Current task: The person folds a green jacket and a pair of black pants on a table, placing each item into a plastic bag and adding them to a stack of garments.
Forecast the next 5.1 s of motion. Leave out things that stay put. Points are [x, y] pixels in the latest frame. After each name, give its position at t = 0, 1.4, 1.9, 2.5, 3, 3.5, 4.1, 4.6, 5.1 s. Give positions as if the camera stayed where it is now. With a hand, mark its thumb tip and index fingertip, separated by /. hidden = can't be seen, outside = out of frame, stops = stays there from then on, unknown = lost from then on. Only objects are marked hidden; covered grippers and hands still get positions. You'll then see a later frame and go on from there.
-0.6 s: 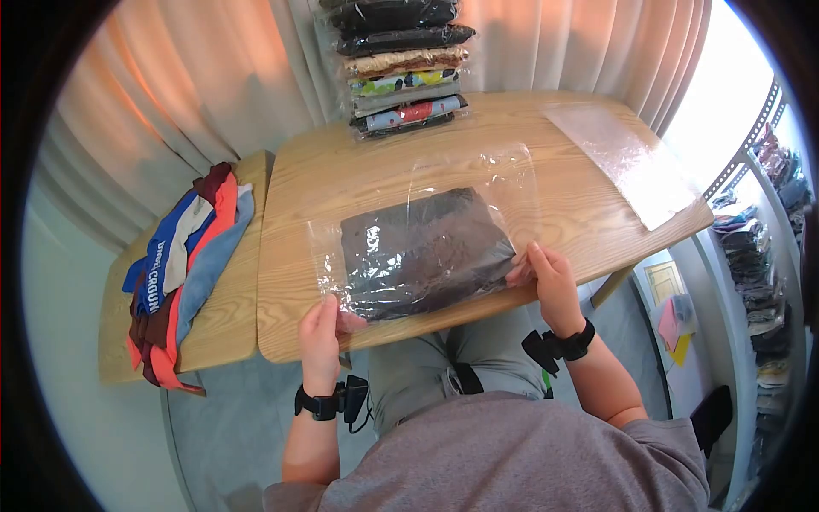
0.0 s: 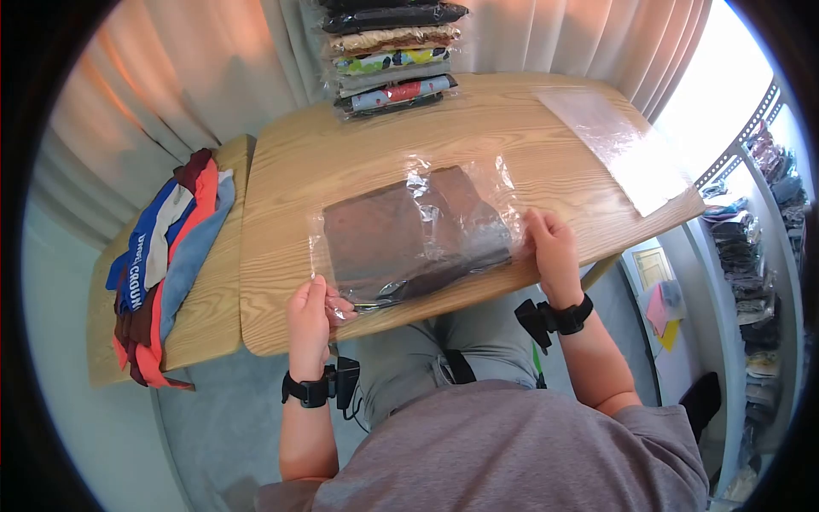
folded black pants in a clear plastic bag: [413, 239] [405, 236] [407, 238] [410, 238] [410, 233] [414, 248] [372, 204] [379, 199] [393, 229]
left hand: [319, 275]/[333, 294] [401, 269]/[394, 230] [380, 274]/[385, 238] [373, 270]/[381, 236] [367, 318]/[361, 274] [313, 284]/[322, 269] [253, 267]/[288, 215] [308, 237]/[309, 245] [325, 271]/[318, 276]
right hand: [527, 215]/[522, 227] [432, 252]/[415, 230] [463, 240]/[442, 220] [479, 236]/[456, 215] [506, 280]/[486, 238] [521, 282]/[505, 194] [452, 216]/[447, 205] [464, 184]/[463, 202] [479, 248]/[472, 240]

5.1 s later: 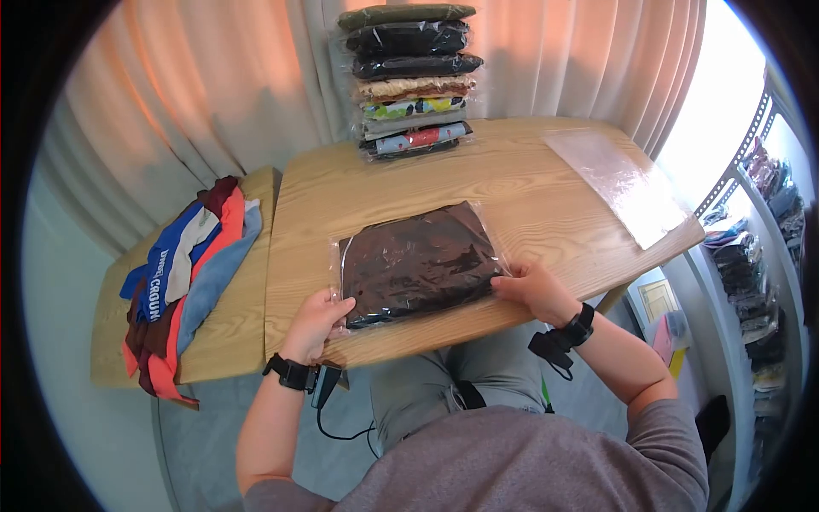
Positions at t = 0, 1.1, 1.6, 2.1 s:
folded black pants in a clear plastic bag: [417, 265] [434, 247] [488, 211] [509, 178]
left hand: [353, 300]/[346, 304] [364, 277]/[359, 280] [463, 249]/[457, 248] [432, 228]/[443, 233]
right hand: [494, 282]/[487, 276] [512, 236]/[506, 245] [515, 229]/[508, 232] [537, 177]/[527, 175]

